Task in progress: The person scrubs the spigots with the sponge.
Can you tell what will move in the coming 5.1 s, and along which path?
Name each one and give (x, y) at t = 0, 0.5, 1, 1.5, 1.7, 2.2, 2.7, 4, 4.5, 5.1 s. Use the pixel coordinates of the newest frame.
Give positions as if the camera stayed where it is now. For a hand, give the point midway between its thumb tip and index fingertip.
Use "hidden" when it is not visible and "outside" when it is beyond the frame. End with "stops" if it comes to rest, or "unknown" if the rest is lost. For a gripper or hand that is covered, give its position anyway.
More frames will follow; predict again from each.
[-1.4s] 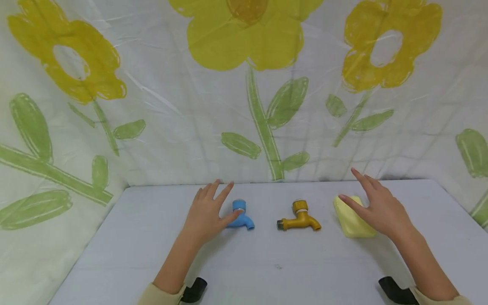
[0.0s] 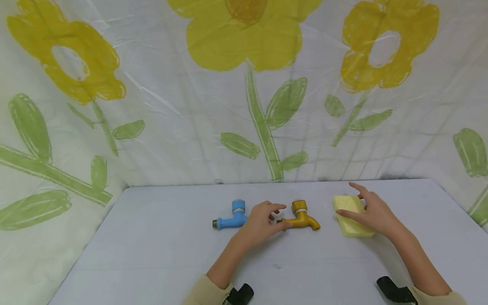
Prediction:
golden yellow spigot: (301, 219) (301, 219) (301, 219) (301, 219) (301, 219) (302, 219) (302, 208) (301, 205) stops
pale yellow sponge: (352, 215) (352, 215) (351, 214) (350, 214) (348, 214) (342, 214) (338, 215) (328, 206) stops
right hand: (342, 198) (343, 205) (342, 206) (341, 205) (339, 205) (332, 206) (327, 206) (319, 202) stops

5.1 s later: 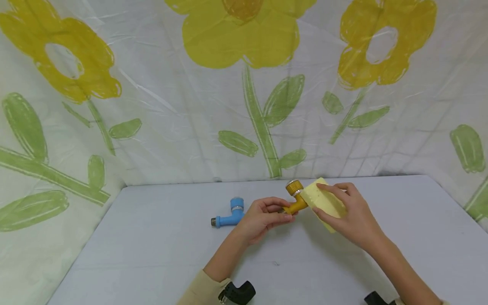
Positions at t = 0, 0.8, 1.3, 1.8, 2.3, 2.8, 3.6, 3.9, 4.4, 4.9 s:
golden yellow spigot: (299, 200) (299, 199) (298, 199) (296, 199) (297, 200) (297, 210) (297, 210) (292, 191) (292, 190) (293, 187)
pale yellow sponge: (323, 202) (323, 201) (322, 200) (321, 201) (319, 199) (316, 199) (316, 200) (312, 206) stops
right hand: (314, 198) (313, 197) (312, 198) (311, 199) (309, 198) (308, 199) (309, 201) (305, 206) stops

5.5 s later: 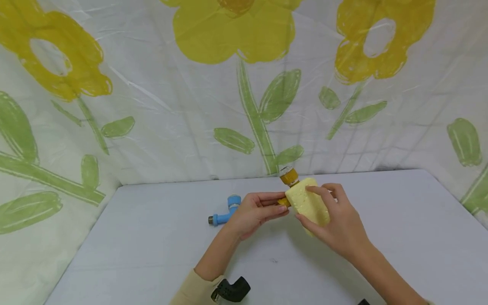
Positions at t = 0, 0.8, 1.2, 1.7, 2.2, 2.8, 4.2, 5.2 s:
golden yellow spigot: (291, 181) (292, 180) (292, 180) (284, 189) (279, 196) (279, 197) (274, 197) (271, 195)
pale yellow sponge: (307, 204) (305, 207) (305, 208) (301, 214) (300, 218) (301, 218) (303, 217) (306, 216)
left hand: (282, 202) (282, 198) (279, 195) (272, 185) (270, 182) (271, 184) (267, 183) (262, 180)
right hand: (300, 204) (299, 206) (300, 207) (296, 212) (294, 215) (294, 213) (296, 212) (299, 210)

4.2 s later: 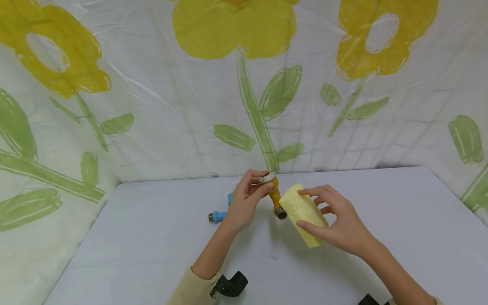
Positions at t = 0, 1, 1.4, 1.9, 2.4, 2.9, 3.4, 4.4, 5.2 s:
golden yellow spigot: (274, 195) (271, 193) (275, 194) (280, 196) (282, 197) (283, 199) (283, 199) (286, 201) (286, 202)
pale yellow sponge: (303, 214) (306, 213) (317, 200) (318, 199) (319, 198) (321, 197) (323, 197) (330, 187) (322, 192)
right hand: (296, 209) (299, 208) (311, 195) (312, 191) (314, 189) (317, 188) (316, 190) (322, 187) (313, 193)

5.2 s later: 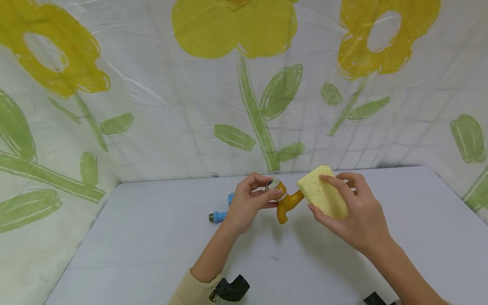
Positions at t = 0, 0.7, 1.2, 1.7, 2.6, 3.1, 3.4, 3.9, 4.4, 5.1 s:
golden yellow spigot: (287, 202) (280, 200) (280, 196) (281, 195) (283, 193) (286, 202) (285, 193) stops
pale yellow sponge: (323, 193) (306, 206) (304, 208) (305, 207) (306, 208) (311, 204) (309, 206) (308, 208) (308, 209) (311, 204)
right hand: (314, 194) (298, 208) (297, 209) (297, 209) (299, 208) (302, 204) (300, 206) (299, 208) (299, 209) (304, 205)

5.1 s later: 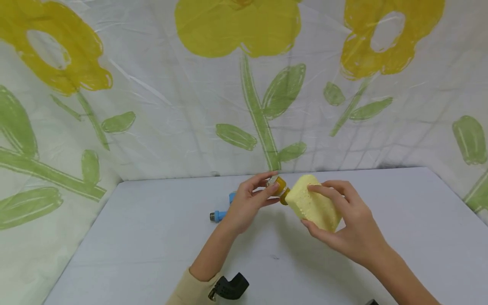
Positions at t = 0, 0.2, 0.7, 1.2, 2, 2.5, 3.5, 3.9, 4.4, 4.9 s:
golden yellow spigot: (284, 192) (289, 195) (293, 194) (294, 194) (290, 188) (288, 182) (289, 184) (293, 183) (293, 185) (287, 181)
pale yellow sponge: (313, 203) (314, 200) (314, 196) (316, 197) (312, 201) (303, 209) (304, 209) (309, 205) (312, 201) (311, 207)
right hand: (306, 204) (314, 197) (317, 191) (318, 189) (313, 192) (302, 203) (305, 202) (309, 199) (312, 198) (308, 202)

